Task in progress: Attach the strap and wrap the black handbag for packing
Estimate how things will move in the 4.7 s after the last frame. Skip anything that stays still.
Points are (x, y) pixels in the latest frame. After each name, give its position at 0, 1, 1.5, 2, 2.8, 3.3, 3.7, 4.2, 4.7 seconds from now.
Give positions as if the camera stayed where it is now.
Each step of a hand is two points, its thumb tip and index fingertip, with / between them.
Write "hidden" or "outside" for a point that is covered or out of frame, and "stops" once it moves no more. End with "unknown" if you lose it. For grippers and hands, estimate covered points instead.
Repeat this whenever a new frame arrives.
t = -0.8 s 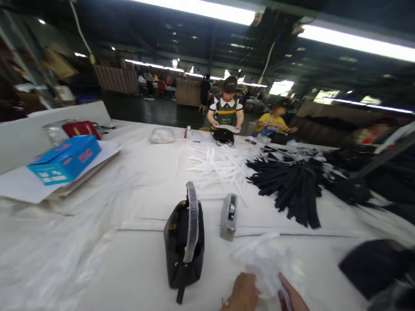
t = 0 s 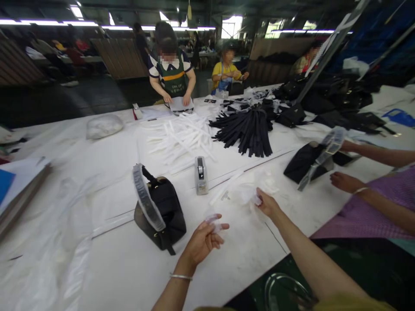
clear plastic strap sleeve: (215, 225) (224, 235) (220, 241) (175, 258) (180, 255) (169, 257) (174, 249) (174, 270) (172, 259)
left hand: (214, 223)/(219, 218) (226, 238)/(219, 242) (219, 247)/(214, 256) (181, 263)/(176, 271) (183, 268)/(179, 271) (172, 270)/(170, 252) (172, 259)/(173, 256) (159, 264)/(178, 259) (176, 269)/(177, 268)
right hand: (255, 188)/(257, 192) (230, 216)/(230, 219) (223, 217)/(223, 218) (176, 236)/(175, 234) (174, 250)/(179, 249) (170, 242)/(170, 239) (167, 243)/(174, 239) (169, 242)/(173, 240) (169, 238)/(175, 233)

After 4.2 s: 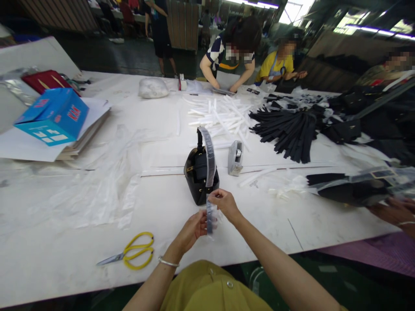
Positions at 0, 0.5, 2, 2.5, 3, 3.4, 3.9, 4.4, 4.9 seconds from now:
clear plastic strap sleeve: (211, 219) (208, 211) (207, 223) (199, 228) (191, 233) (186, 235) (188, 229) (191, 229) (199, 230)
left hand: (203, 209)/(213, 212) (213, 218)/(209, 219) (210, 229)/(202, 229) unknown
right hand: (209, 198)/(210, 197) (207, 195)/(212, 193) (205, 217)/(208, 221) unknown

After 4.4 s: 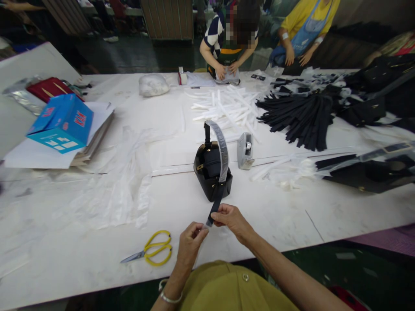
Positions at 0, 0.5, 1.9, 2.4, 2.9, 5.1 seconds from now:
clear plastic strap sleeve: (207, 226) (215, 227) (222, 205) (222, 205) (221, 194) hidden
left hand: (207, 229)/(207, 231) (218, 217)/(218, 222) (219, 180)/(220, 187) (221, 188)/(219, 190) (221, 197)/(225, 188) unknown
right hand: (212, 214)/(215, 215) (222, 201)/(218, 205) (224, 185)/(223, 191) (220, 182)/(223, 190) (218, 183)/(223, 190) (250, 169)/(253, 172)

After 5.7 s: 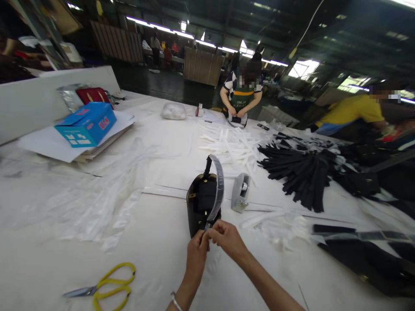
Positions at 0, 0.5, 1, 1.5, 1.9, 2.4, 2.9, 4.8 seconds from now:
black handbag with strap: (204, 205) (205, 205) (203, 204) (202, 205) (201, 207) (202, 204) (203, 205) (201, 190)
clear plastic strap sleeve: (206, 235) (207, 235) (205, 239) (205, 244) (205, 256) (205, 264) hidden (232, 207)
left hand: (209, 230)/(209, 243) (210, 233)/(210, 243) (205, 227)/(207, 241) (206, 229)/(208, 243) (208, 230)/(209, 243) (205, 230)/(208, 240) (207, 233)/(209, 245) (214, 156)/(213, 154)
right hand: (210, 230)/(213, 235) (208, 227)/(213, 235) (209, 236)/(209, 240) (208, 235)/(212, 233) (213, 234)/(209, 240) (216, 228)/(209, 236) (206, 227)/(200, 237) unknown

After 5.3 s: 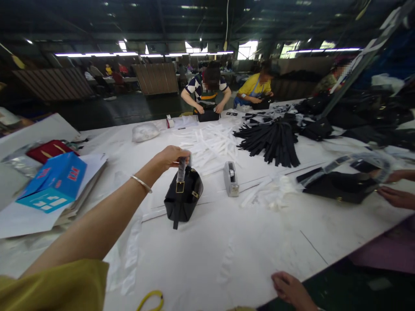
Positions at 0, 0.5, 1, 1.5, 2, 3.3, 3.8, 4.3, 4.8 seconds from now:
black handbag with strap: (184, 195) (202, 194) (202, 194) (202, 194) (202, 191) (202, 194) (202, 190) stops
clear plastic strap sleeve: (226, 263) (226, 263) (226, 263) (218, 234) (202, 217) (207, 233) (198, 245) stops
left hand: (191, 152)/(189, 157) (192, 166)/(191, 163) (220, 256)/(218, 255) (220, 236)/(217, 239) (204, 211)/(203, 213) (205, 236)/(206, 246) (198, 244)/(200, 245) (202, 248)/(205, 250) (201, 249)/(204, 250)
right hand: (274, 275)/(272, 281) (276, 278)/(273, 278) (233, 246)/(233, 238) (223, 230)/(224, 229) (206, 228)/(211, 227) (209, 220)/(213, 226) (205, 223)/(210, 228) (203, 225)/(206, 228) (203, 228)/(207, 230)

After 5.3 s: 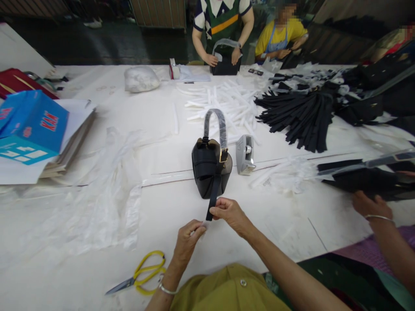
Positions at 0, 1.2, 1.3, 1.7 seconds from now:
clear plastic strap sleeve: (204, 225) (217, 200) (217, 193) (215, 200)
left hand: (205, 227)/(206, 231) (213, 181)/(214, 184) stops
right hand: (210, 210)/(213, 210) (222, 195)/(218, 200) (220, 191)/(216, 194) (215, 179)/(213, 186)

